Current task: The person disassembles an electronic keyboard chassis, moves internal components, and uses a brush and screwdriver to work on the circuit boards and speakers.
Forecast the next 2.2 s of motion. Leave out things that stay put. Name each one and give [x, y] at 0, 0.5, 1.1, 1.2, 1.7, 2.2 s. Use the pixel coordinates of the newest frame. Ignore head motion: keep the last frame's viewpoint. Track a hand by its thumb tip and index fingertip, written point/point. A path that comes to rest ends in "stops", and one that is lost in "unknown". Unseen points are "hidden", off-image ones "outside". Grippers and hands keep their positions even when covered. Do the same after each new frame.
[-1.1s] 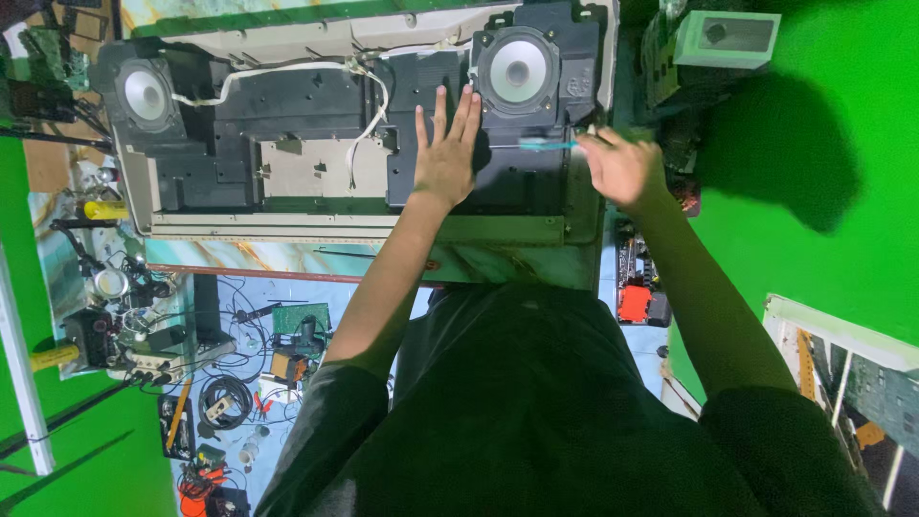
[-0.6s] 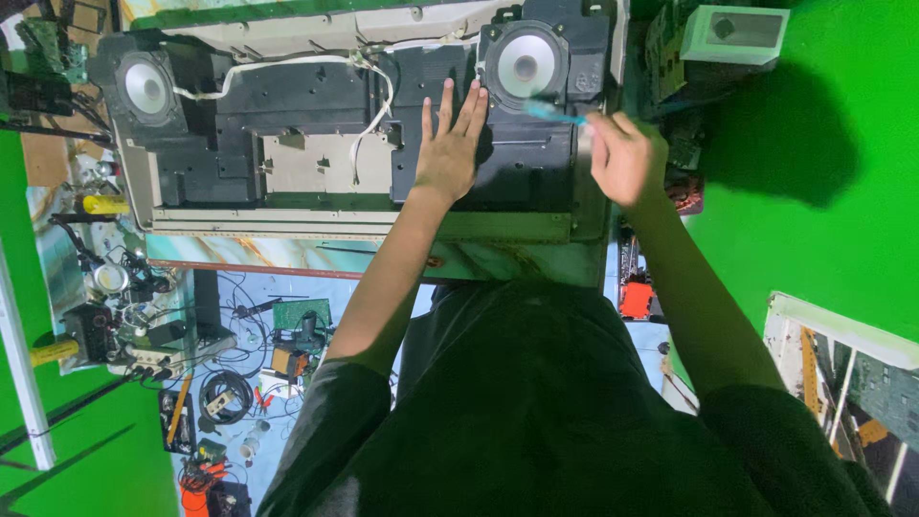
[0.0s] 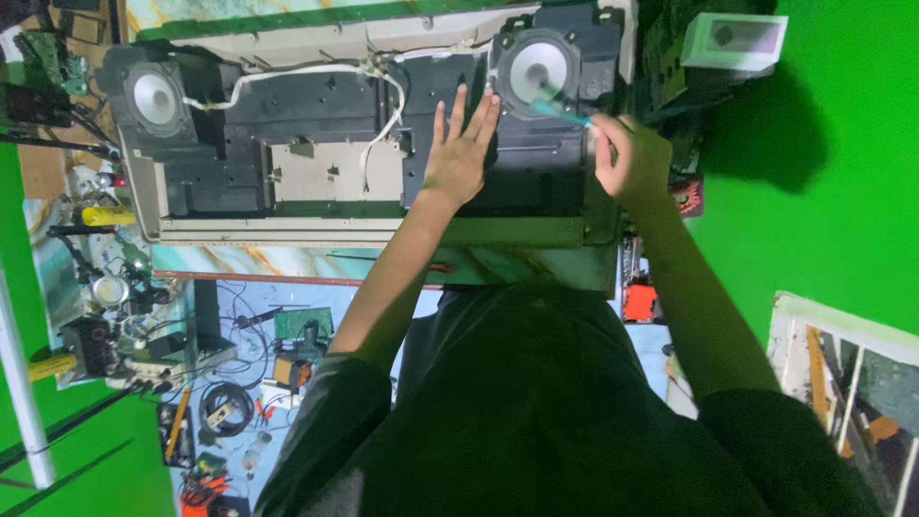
blue toothbrush: [569, 116] [544, 156] [536, 139] [538, 149] [539, 151] [517, 158]
left hand: [468, 160]/[493, 99] [466, 150]/[492, 92] [462, 144]/[491, 89] [464, 142]/[493, 90] [455, 140]/[488, 94] [461, 130]/[491, 93]
right hand: [596, 136]/[592, 126] [572, 160]/[564, 150] [566, 146]/[560, 138] [559, 159]/[555, 157] [557, 174]/[558, 167] [520, 213]/[524, 166]

